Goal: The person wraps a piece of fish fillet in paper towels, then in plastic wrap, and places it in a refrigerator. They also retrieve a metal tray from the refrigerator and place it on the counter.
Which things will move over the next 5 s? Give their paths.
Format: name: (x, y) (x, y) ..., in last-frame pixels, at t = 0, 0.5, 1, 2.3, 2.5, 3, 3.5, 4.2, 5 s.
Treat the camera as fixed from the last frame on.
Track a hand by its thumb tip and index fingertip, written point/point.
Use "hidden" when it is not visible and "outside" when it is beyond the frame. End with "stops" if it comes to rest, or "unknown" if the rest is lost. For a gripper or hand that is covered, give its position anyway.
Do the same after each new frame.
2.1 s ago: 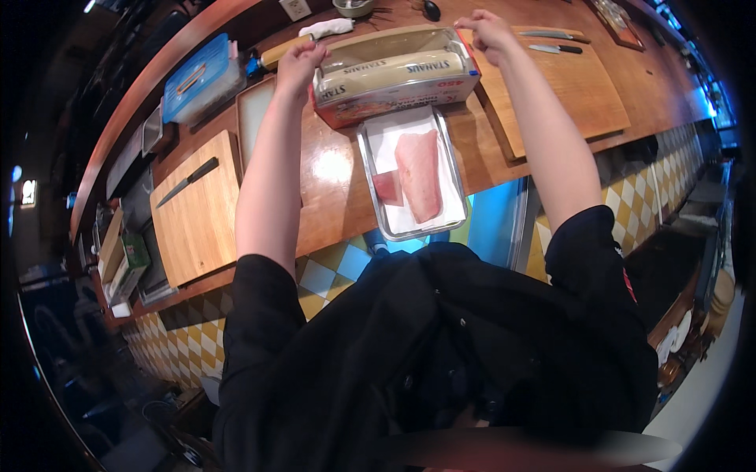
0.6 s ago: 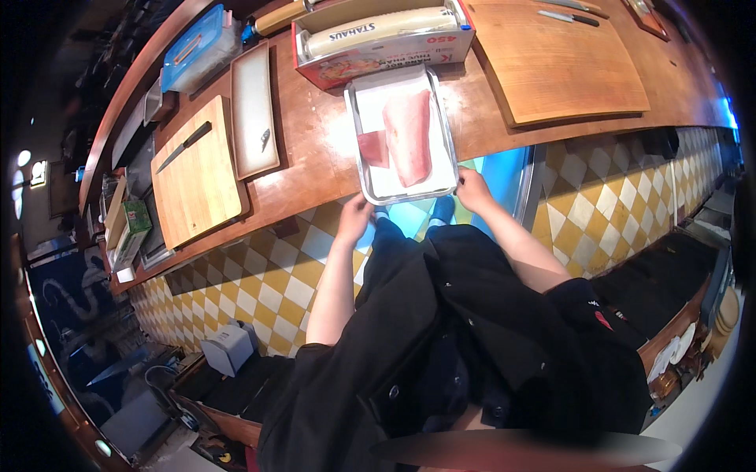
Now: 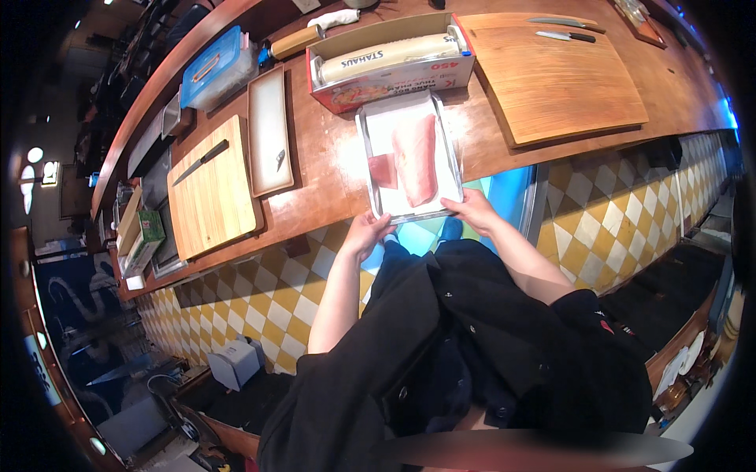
metal tray with fish fillets on paper towel: (409, 157) (413, 159) (406, 168) (401, 159) (403, 144) (430, 194) (419, 245) (412, 296) (440, 230)
sheet of clear plastic wrap: (409, 157) (412, 160) (402, 169) (402, 159) (402, 144) (430, 194) (419, 245) (409, 290) (438, 229)
left hand: (388, 215)/(392, 213) (395, 228)/(398, 220) (332, 193)/(330, 193) (306, 99)/(335, 90) (292, 107)/(341, 99) (447, 145)/(455, 116) (303, 165)/(343, 163) (355, 216)/(360, 217) (404, 182)/(410, 178)
right hand: (444, 199)/(441, 194) (452, 216)/(446, 207) (443, 230)/(436, 218) (459, 226)/(452, 214) (481, 194)/(470, 187) (515, 168)/(500, 172) (500, 190)/(466, 193) (464, 317)/(449, 306) (454, 252)/(442, 246)

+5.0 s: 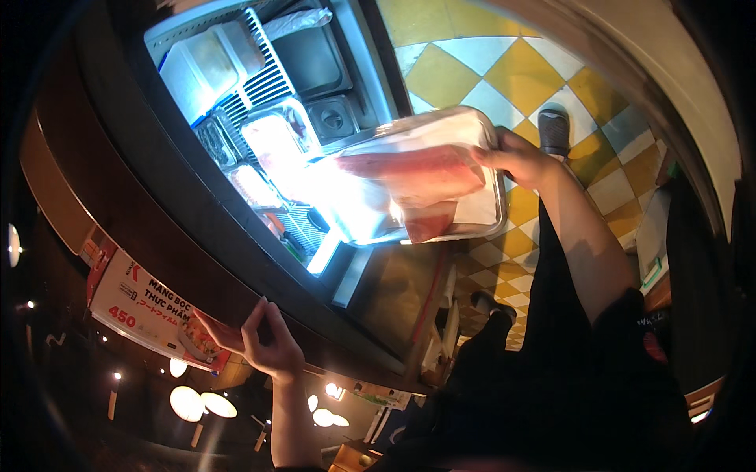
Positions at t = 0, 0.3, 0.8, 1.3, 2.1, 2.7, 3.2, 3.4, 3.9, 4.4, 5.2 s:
metal tray with fish fillets on paper towel: (408, 177) (310, 170) hidden hidden hidden hidden hidden hidden hidden hidden hidden
sheet of clear plastic wrap: (408, 177) (310, 170) hidden hidden hidden hidden hidden hidden hidden hidden hidden
red and white plastic wrap box: (159, 309) (159, 309) (159, 309) (159, 309) (159, 309) (159, 309) (159, 309) (159, 309) (180, 256) (178, 356) (178, 356)
stainless refrigerator door: (626, 71) (626, 71) (626, 71) (626, 71) outside (388, 196) hidden hidden hidden hidden hidden
blowtorch with blue head and yellow canister: (202, 301) (202, 301) (202, 301) (202, 301) (202, 301) (202, 301) (202, 301) (202, 301) (202, 301) (202, 301) (219, 276)
small silver-skinned fish slice: (286, 353) (286, 353) (286, 353) (286, 353) (286, 353) (289, 357) (292, 336) (294, 339) (295, 350) (288, 353) (288, 353)
left hand: (268, 308)/(259, 302) (276, 308)/(274, 307) (290, 310)/(294, 316) (287, 305)/(288, 309) (270, 285)/(262, 272) (290, 356)/(285, 351) (298, 332)/(299, 332) (300, 335)/(303, 336) (303, 344)/(311, 344) (340, 383)/(350, 377) (600, 288)/(602, 260)
right hand: (474, 151)/(460, 158) (287, 122)/(315, 125) (233, 143)/(245, 128) (299, 151)/(292, 145) (634, 70)/(652, 35) (416, 270)/(416, 225) (352, 337)/(365, 305) (174, 408)/(198, 395) (108, 228)/(107, 203) (81, 249)/(93, 242) (224, 274)/(212, 281)

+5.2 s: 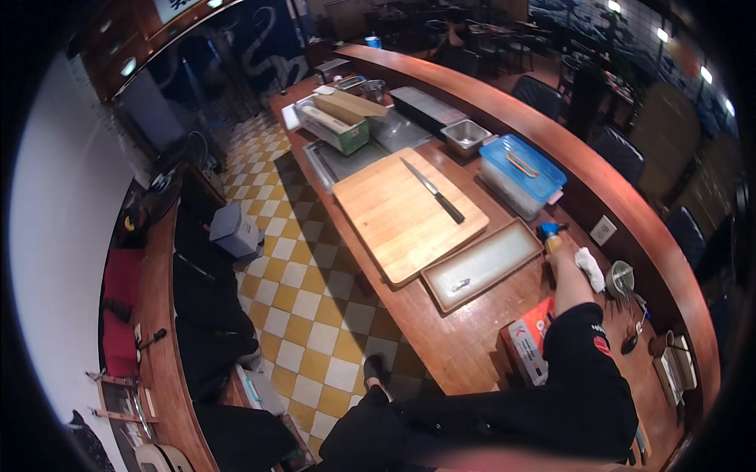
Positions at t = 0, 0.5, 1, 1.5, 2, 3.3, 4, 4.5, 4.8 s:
blowtorch with blue head and yellow canister: (553, 241) (607, 253) (411, 372) (378, 335) (397, 362) (383, 353) (408, 359) (453, 341) (460, 339)
left hand: (325, 427)/(334, 431) (320, 324)/(328, 322) (350, 376)/(359, 366) (346, 318)/(335, 343) (276, 338)/(279, 347) (290, 347)/(292, 353) (290, 346)/(291, 351) (287, 358)/(289, 362) (306, 373)/(308, 377)
right hand: (545, 257)/(560, 233) (581, 266)/(620, 238) (368, 358)/(454, 357) (361, 336)/(396, 327) (370, 364)/(413, 343) (360, 350)/(396, 334) (392, 349)/(418, 338) (453, 325)/(468, 313) (461, 318)/(472, 311)

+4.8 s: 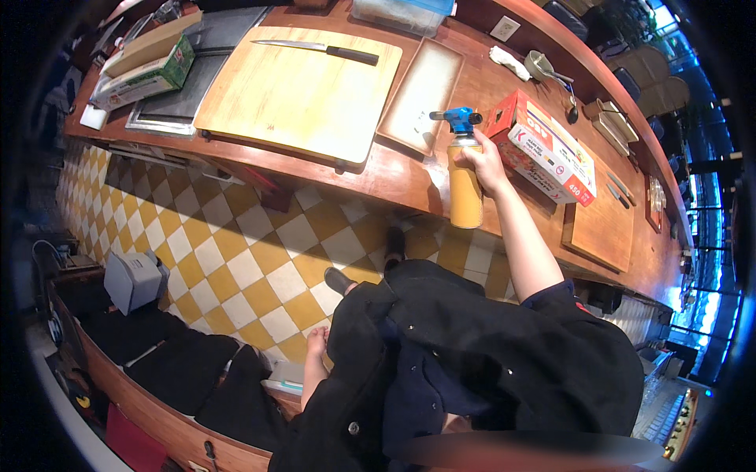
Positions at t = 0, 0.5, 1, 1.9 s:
left hand: (323, 325)/(328, 326) (311, 310)/(318, 310) (312, 316)/(318, 316) (315, 320)/(321, 319)
right hand: (460, 150)/(458, 138) (456, 145)/(451, 131) (456, 137)/(457, 123) (457, 136)/(466, 122)

